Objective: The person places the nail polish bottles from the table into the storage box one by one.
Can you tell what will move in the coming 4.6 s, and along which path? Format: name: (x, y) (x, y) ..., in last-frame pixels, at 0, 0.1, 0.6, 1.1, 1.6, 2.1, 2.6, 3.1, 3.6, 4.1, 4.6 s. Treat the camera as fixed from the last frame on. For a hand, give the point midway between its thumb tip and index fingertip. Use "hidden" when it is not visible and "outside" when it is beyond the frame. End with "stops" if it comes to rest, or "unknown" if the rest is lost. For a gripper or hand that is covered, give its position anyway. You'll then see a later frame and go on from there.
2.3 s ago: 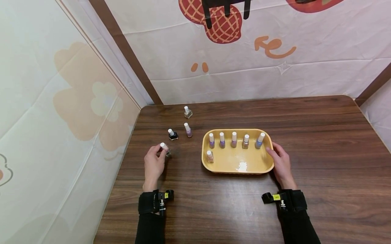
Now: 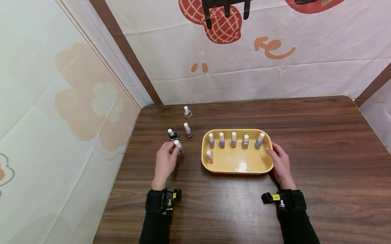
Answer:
green glitter nail polish bottle with white cap: (179, 146) (180, 147) (183, 146) (186, 145) (193, 144) (201, 145) (210, 147) (217, 149) (221, 152) (223, 155) (223, 156)
left hand: (172, 144) (173, 144) (177, 144) (181, 144) (188, 143) (194, 143) (203, 146) (210, 148) (214, 151) (216, 153) (216, 154)

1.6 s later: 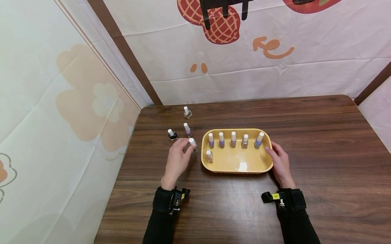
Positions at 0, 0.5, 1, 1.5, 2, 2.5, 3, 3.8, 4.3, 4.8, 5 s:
green glitter nail polish bottle with white cap: (193, 144) (201, 145) (209, 147) (217, 149) (220, 152) (222, 154) stops
left hand: (187, 143) (194, 143) (202, 145) (210, 148) (214, 151) stops

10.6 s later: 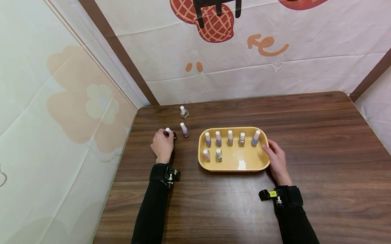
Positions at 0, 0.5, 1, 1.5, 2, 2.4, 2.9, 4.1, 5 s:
black nail polish bottle with white cap: (170, 133) (170, 132) (171, 132) (171, 132) (172, 131) (172, 131) (174, 132) (178, 133) (182, 134)
left hand: (162, 132) (162, 130) (163, 130) (164, 130) (164, 131) (165, 131) (166, 132) (170, 133) (174, 133)

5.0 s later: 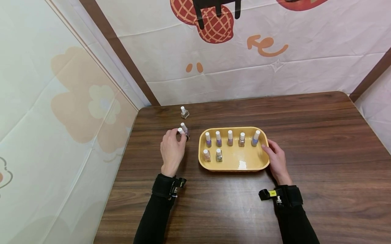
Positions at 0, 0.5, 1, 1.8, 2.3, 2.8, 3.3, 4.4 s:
black nail polish bottle with white cap: (182, 134) (185, 134) (188, 134) (192, 134) (196, 135) (200, 136) (205, 137) (224, 146)
left hand: (175, 133) (177, 133) (180, 134) (184, 135) (188, 135) (193, 135) (198, 136) (216, 144)

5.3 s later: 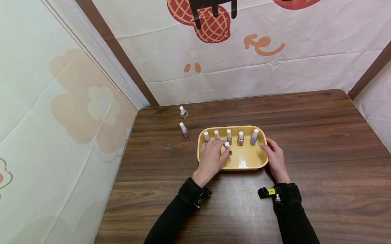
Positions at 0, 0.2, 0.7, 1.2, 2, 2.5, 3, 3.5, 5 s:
left hand: (220, 147) (221, 147) (222, 150) (222, 152) (222, 154) (222, 154) (222, 155) (221, 146) (175, 128)

